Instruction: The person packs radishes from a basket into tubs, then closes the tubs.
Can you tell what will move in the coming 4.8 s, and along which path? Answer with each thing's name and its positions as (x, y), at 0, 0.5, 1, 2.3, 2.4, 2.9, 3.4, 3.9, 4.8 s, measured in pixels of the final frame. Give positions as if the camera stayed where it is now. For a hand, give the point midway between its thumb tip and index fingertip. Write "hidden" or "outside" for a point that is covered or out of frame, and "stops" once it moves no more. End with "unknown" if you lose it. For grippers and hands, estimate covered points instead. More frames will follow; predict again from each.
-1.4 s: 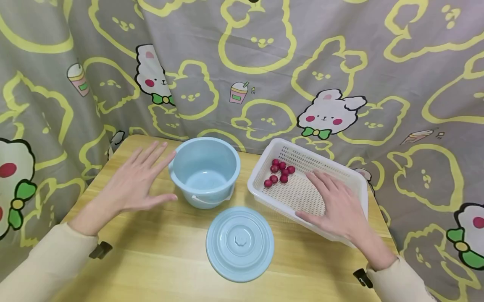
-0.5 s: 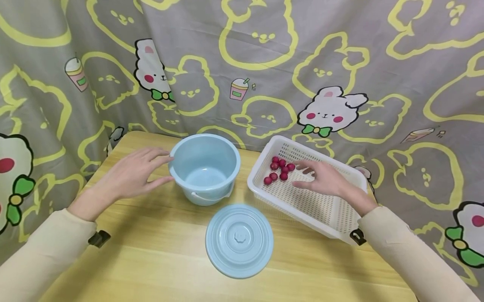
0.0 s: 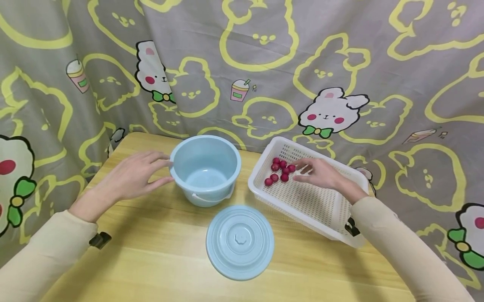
red radish: (285, 171) (285, 171) (285, 171) (284, 171) (283, 170) (285, 171) (288, 169) (290, 163) (274, 157)
right hand: (294, 172) (293, 171) (290, 174) (283, 179) (282, 179) (285, 178) (290, 172) (292, 165) (275, 158)

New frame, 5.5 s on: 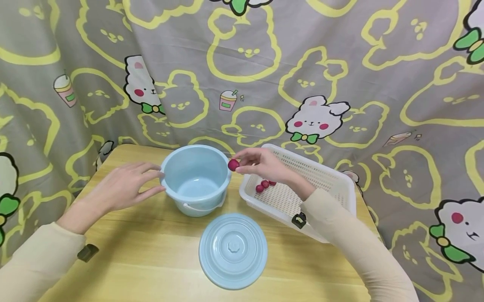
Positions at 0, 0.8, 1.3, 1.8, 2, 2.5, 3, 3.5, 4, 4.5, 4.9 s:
red radish: (234, 165) (210, 161) (200, 165) (197, 172) (197, 172) (180, 192) stops
right hand: (234, 166) (211, 162) (200, 166) (196, 173) (196, 174) (202, 168) (221, 160) (239, 158) (258, 160) (269, 161) (273, 164)

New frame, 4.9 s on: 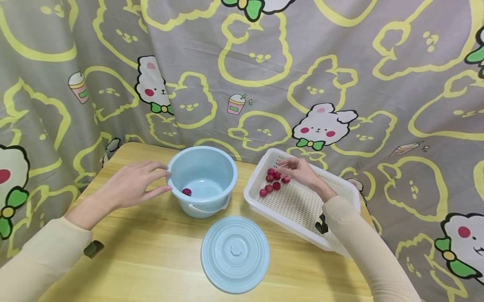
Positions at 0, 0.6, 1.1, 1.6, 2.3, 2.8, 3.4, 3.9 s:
red radish: (277, 186) (277, 186) (277, 186) (277, 186) (276, 186) (276, 186) (282, 180) (283, 169)
right hand: (279, 168) (285, 174) (282, 181) (280, 183) (277, 187) (277, 189) (283, 181) (284, 170)

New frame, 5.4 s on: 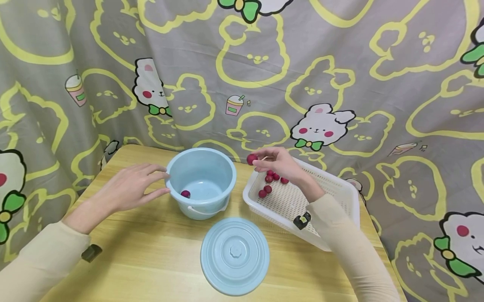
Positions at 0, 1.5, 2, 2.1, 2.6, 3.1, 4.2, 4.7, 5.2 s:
red radish: (252, 159) (210, 172) (205, 174) (205, 174) (200, 187) hidden hidden hidden hidden
right hand: (253, 160) (211, 173) (205, 175) (205, 176) (205, 175) (209, 172) (246, 163) (263, 163) (273, 168)

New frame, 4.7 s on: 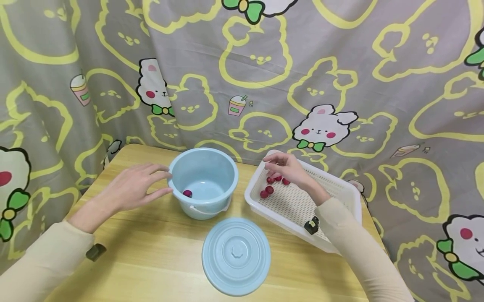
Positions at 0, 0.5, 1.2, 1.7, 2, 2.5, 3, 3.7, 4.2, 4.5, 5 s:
right hand: (265, 164) (275, 168) (286, 174) (289, 179) (291, 180) (291, 181) (288, 181) (285, 183) (285, 183) (286, 182) (287, 178)

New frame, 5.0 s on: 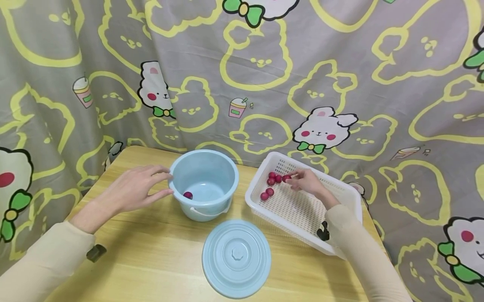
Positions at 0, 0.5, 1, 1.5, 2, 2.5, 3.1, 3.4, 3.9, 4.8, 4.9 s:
red radish: (287, 179) (283, 173) (279, 173) (274, 171) (266, 168) (253, 166) (235, 162) (227, 164) (216, 168) (207, 177) (206, 177)
right hand: (288, 179) (285, 174) (280, 173) (276, 172) (267, 170) (254, 166) (235, 164) (227, 165) (217, 169) (207, 178) (206, 179)

